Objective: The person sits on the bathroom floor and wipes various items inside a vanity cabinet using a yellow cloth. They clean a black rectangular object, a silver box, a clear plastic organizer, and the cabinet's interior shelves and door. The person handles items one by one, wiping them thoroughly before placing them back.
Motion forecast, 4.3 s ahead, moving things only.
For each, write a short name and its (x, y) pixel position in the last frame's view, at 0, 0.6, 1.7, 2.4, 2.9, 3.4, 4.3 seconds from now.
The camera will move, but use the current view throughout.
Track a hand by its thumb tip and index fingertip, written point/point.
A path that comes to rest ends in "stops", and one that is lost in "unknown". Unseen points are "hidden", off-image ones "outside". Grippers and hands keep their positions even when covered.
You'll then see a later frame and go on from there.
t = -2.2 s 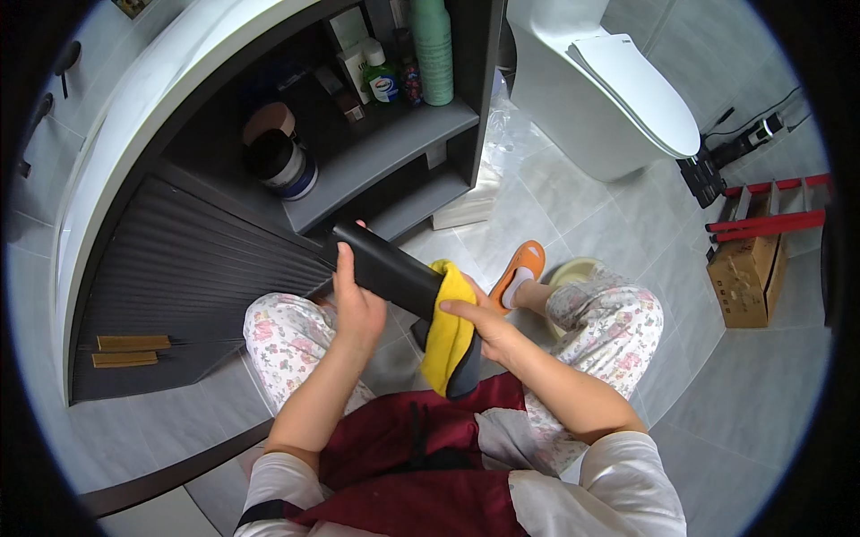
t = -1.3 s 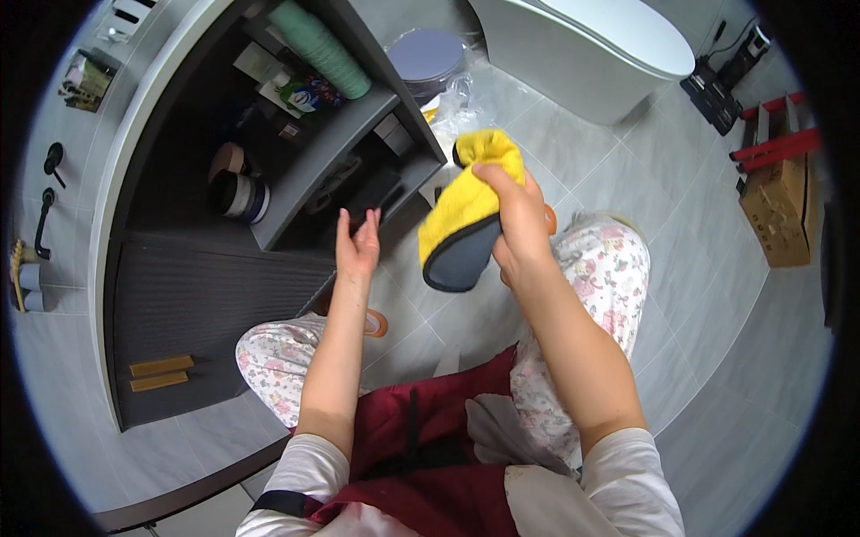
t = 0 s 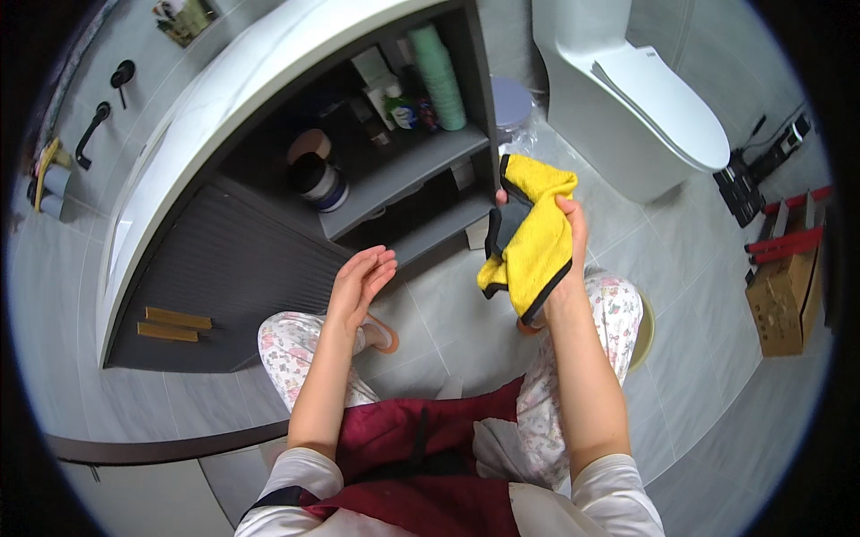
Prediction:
yellow and grey cloth: (528, 238) (451, 299) (249, 187) (216, 192) (244, 225) (227, 428) (204, 229)
ribbed grey cabinet door with gold handle: (235, 268) (235, 268) (235, 268) (239, 304) (266, 320) (234, 329) (255, 344)
left hand: (373, 256)/(383, 250) (230, 318)/(240, 333) (204, 362)/(192, 351) (200, 366)/(201, 381) (264, 433)/(260, 453) (212, 453)/(203, 415) (234, 439)/(223, 428)
right hand: (562, 196)/(519, 179) (476, 260)/(437, 254) (296, 216)/(228, 189) (250, 197)/(188, 159) (239, 200)/(213, 176) (236, 426)/(219, 410) (214, 215)/(188, 206)

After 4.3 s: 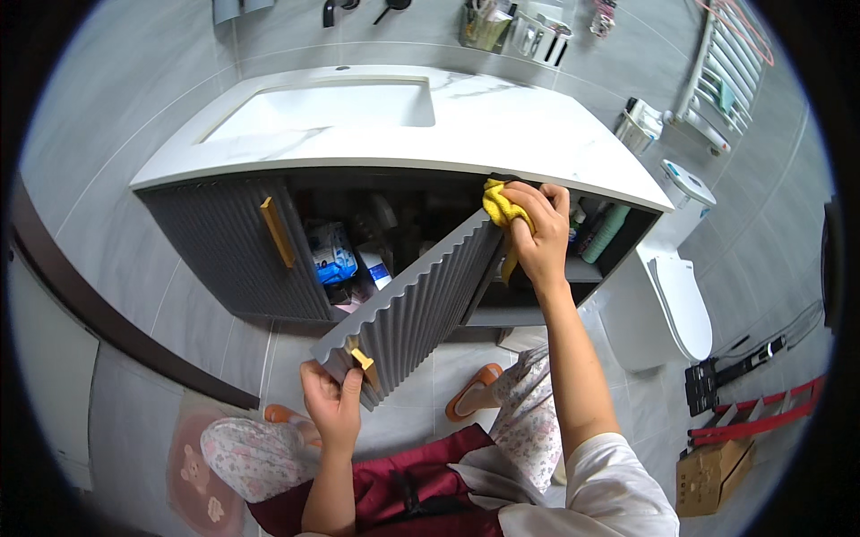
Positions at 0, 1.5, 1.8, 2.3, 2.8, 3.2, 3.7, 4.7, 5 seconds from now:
yellow and grey cloth: (505, 215) (299, 363) (325, 373) (399, 418) (351, 266) (360, 335) (382, 366) (384, 319) (375, 307)
ribbed grey cabinet door with gold handle: (419, 306) (418, 281) (409, 286) (398, 287) (419, 281) (405, 282) (426, 290) (431, 286) (415, 289)
left hand: (353, 371)/(332, 355) (280, 343)/(308, 322) (278, 332)/(306, 302) (291, 322)/(307, 301) (253, 305)/(302, 269) (244, 316)/(294, 297) (264, 324)/(310, 301) (286, 333)/(339, 301) (287, 313)/(338, 292)
right hand: (524, 217)/(512, 195) (321, 383)/(311, 335) (339, 396)/(333, 361) (406, 394)/(407, 381) (329, 326)/(330, 283) (340, 371)/(343, 345) (369, 388)/(371, 371) (382, 359)/(375, 339) (368, 337)/(360, 316)

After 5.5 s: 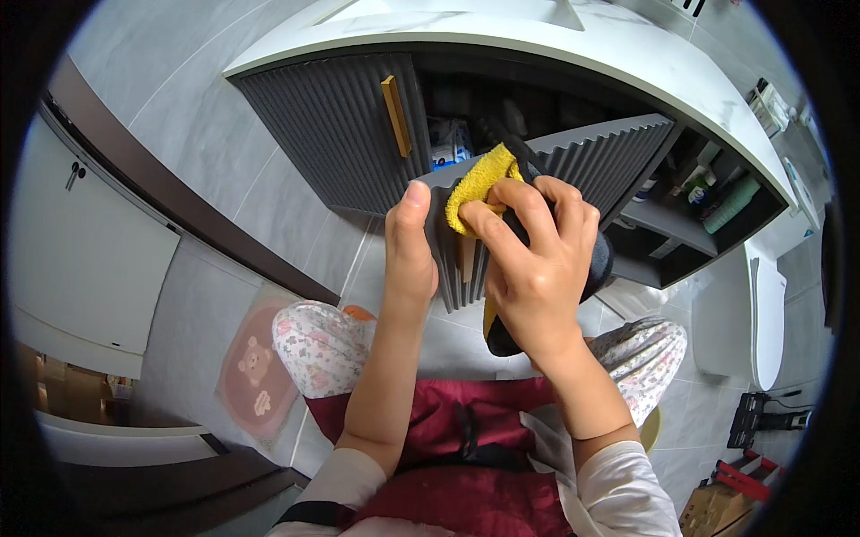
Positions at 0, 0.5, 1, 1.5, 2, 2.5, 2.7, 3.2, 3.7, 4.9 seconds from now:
yellow and grey cloth: (500, 208) (569, 242) (514, 231) (507, 259) (574, 169) (544, 225) (596, 152) (559, 236) (523, 275) (448, 335)
ribbed grey cabinet door with gold handle: (537, 201) (525, 210) (550, 203) (553, 198) (572, 206) (618, 215) (618, 228) (626, 221) (624, 223) (547, 228)
left hand: (402, 182)/(462, 176) (401, 187)/(447, 184) (380, 196)/(421, 193) (399, 183)/(431, 156) (584, 152)/(563, 112) (610, 239)/(610, 173) (606, 243)/(611, 180) (614, 247)/(614, 171) (609, 250)/(613, 175) (488, 136)/(507, 135)
right hand: (490, 234)/(482, 209) (593, 239)/(599, 205) (488, 245)/(518, 219) (527, 253)/(540, 246) (575, 174)/(601, 154) (563, 220)/(577, 216) (582, 155)/(620, 137) (566, 229)/(583, 220) (547, 265)/(544, 259) (465, 314)/(448, 311)

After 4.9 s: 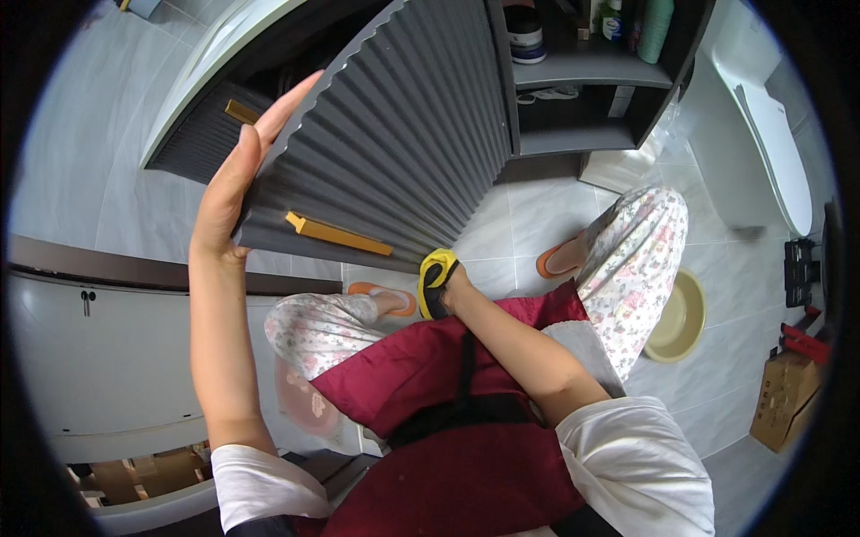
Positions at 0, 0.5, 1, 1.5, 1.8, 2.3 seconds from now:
yellow and grey cloth: (434, 281) (372, 309) (435, 295) (398, 247) (458, 271) (715, 192)
ribbed grey cabinet door with gold handle: (396, 154) (366, 155) (354, 161) (365, 154) (368, 157) (480, 111)
left hand: (241, 124)/(311, 86) (209, 133)/(291, 98) (191, 145)/(265, 105) (245, 260)/(275, 206) (304, 268)/(312, 231) (481, 243)/(445, 182)
right hand: (443, 253)/(423, 257) (372, 283)/(386, 252) (426, 288)/(430, 263) (404, 271)/(397, 242) (460, 259)/(460, 241) (706, 244)/(767, 197)

